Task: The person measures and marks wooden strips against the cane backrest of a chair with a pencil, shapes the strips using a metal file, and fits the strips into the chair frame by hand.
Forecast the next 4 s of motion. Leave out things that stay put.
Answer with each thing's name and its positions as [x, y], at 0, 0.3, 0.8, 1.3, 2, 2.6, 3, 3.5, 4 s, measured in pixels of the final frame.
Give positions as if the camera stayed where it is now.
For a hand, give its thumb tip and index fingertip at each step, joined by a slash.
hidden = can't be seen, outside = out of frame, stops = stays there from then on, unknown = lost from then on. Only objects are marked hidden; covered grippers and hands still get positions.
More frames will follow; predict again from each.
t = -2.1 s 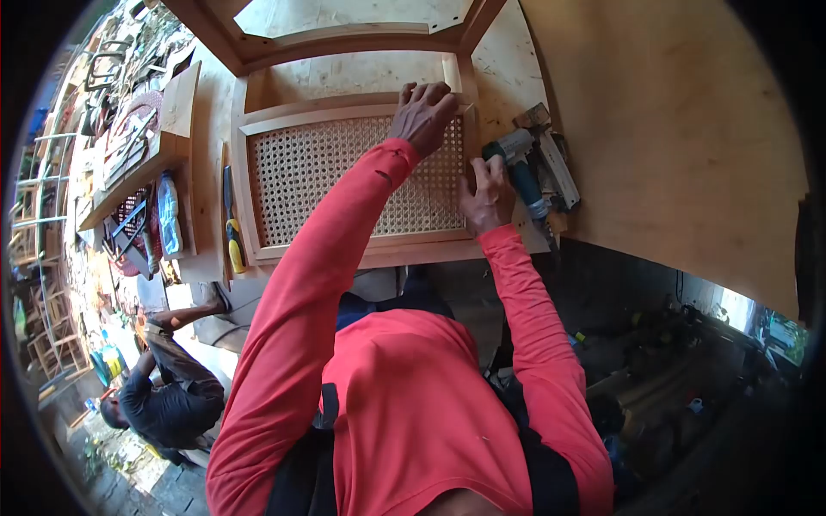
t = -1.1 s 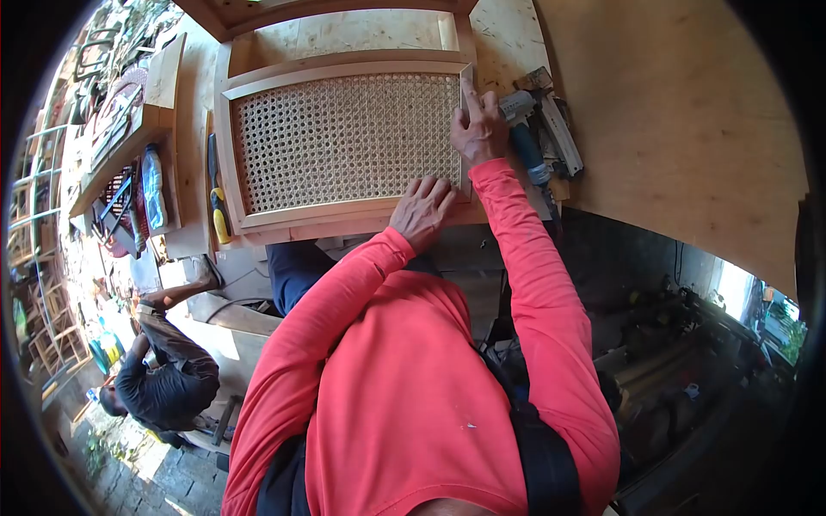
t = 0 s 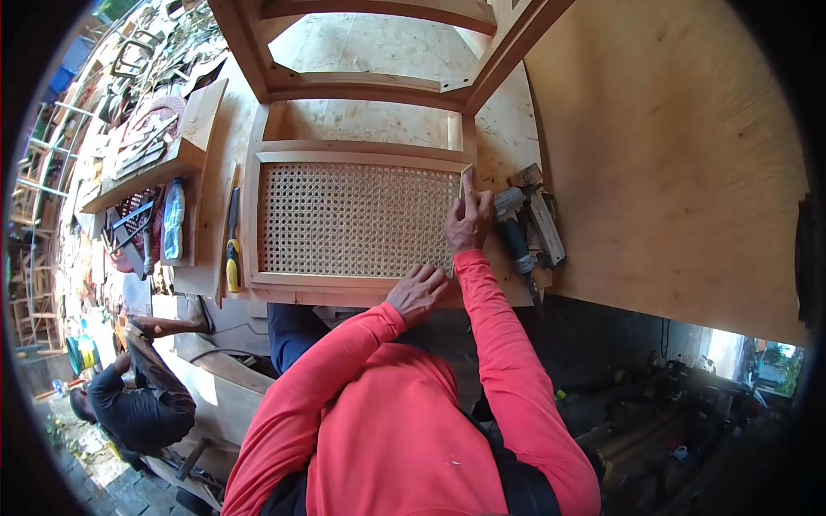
left hand: [437, 297]/[446, 282] [439, 297]/[443, 285] [437, 299]/[446, 284] [439, 297]/[446, 284] [438, 297]/[447, 279] [436, 168]/[441, 143] [435, 168]/[444, 145] [438, 164]/[440, 150] [440, 168]/[442, 158]

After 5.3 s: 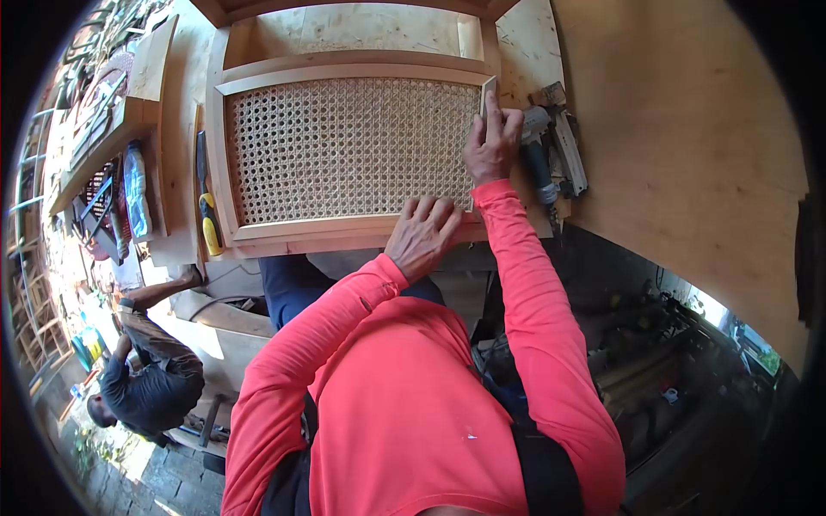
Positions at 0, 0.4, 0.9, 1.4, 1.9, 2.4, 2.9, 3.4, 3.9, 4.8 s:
left hand: [453, 235]/[460, 209] [448, 232]/[459, 210] [448, 234]/[458, 213] [447, 234]/[457, 213] [445, 233]/[461, 210] [453, 231]/[466, 209] [455, 230]/[465, 209] [454, 233]/[467, 215] [450, 230]/[476, 224] [446, 220]/[458, 213]
right hand: [477, 118]/[491, 89] [476, 122]/[490, 91] [478, 130]/[489, 99] [470, 124]/[488, 93] [471, 150]/[483, 119] [472, 149]/[483, 119] [474, 151]/[485, 121] [476, 150]/[488, 122] [484, 205]/[485, 131] [484, 207]/[484, 133]

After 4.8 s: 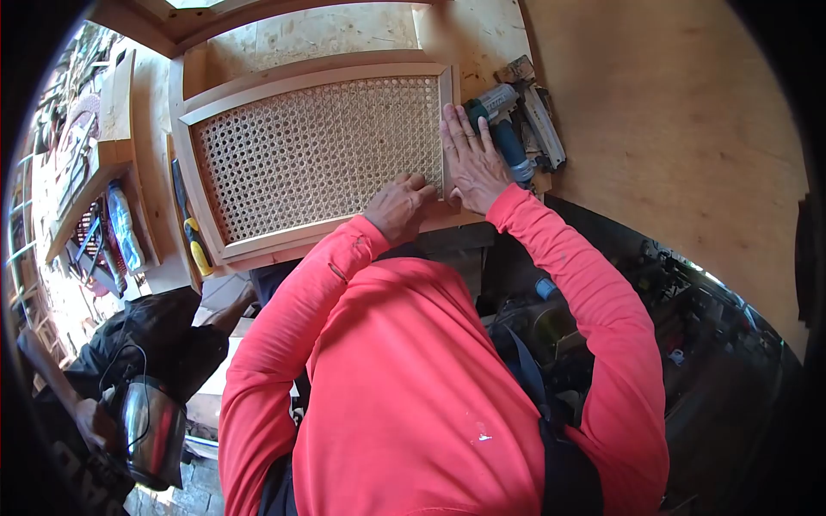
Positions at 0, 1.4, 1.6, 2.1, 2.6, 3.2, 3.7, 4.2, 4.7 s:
left hand: [421, 211]/[432, 203] [176, 156]/[166, 159] [172, 145]/[185, 155] [180, 129]/[184, 145] [168, 137]/[176, 140] [173, 136]/[171, 136] [405, 185]/[386, 188] [451, 203]/[423, 195] [446, 199]/[433, 194]
right hand: [458, 193]/[447, 121] [457, 185]/[454, 108] [456, 186]/[454, 108] [456, 186]/[451, 106] [453, 189]/[456, 110] [456, 178]/[451, 112] [457, 179]/[451, 113] [450, 150]/[444, 112] [454, 155]/[446, 112]

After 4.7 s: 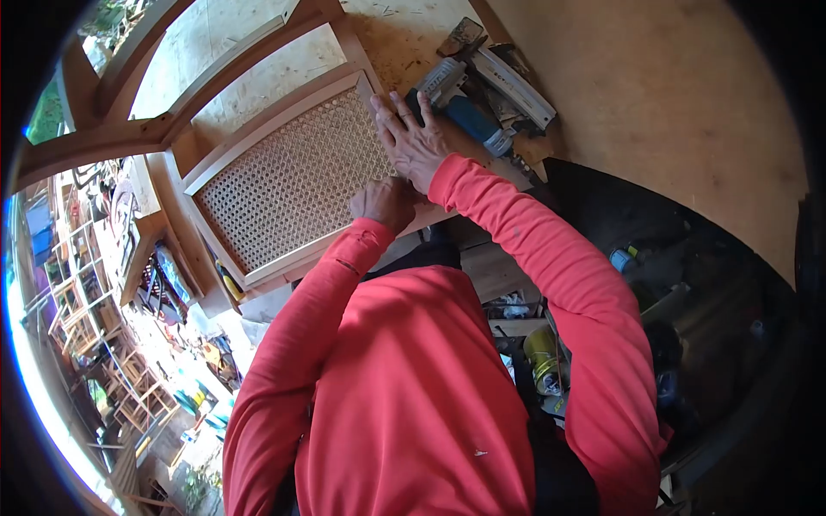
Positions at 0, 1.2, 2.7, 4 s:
short mitred wooden strip: [383, 129] [392, 139] stops
left hand: [416, 198]/[405, 196] [362, 266]/[355, 269] [267, 224]/[259, 224] [256, 243]/[246, 238]
right hand: [408, 152]/[381, 115] [422, 181]/[382, 112] [432, 178]/[379, 110] [429, 176]/[376, 109]

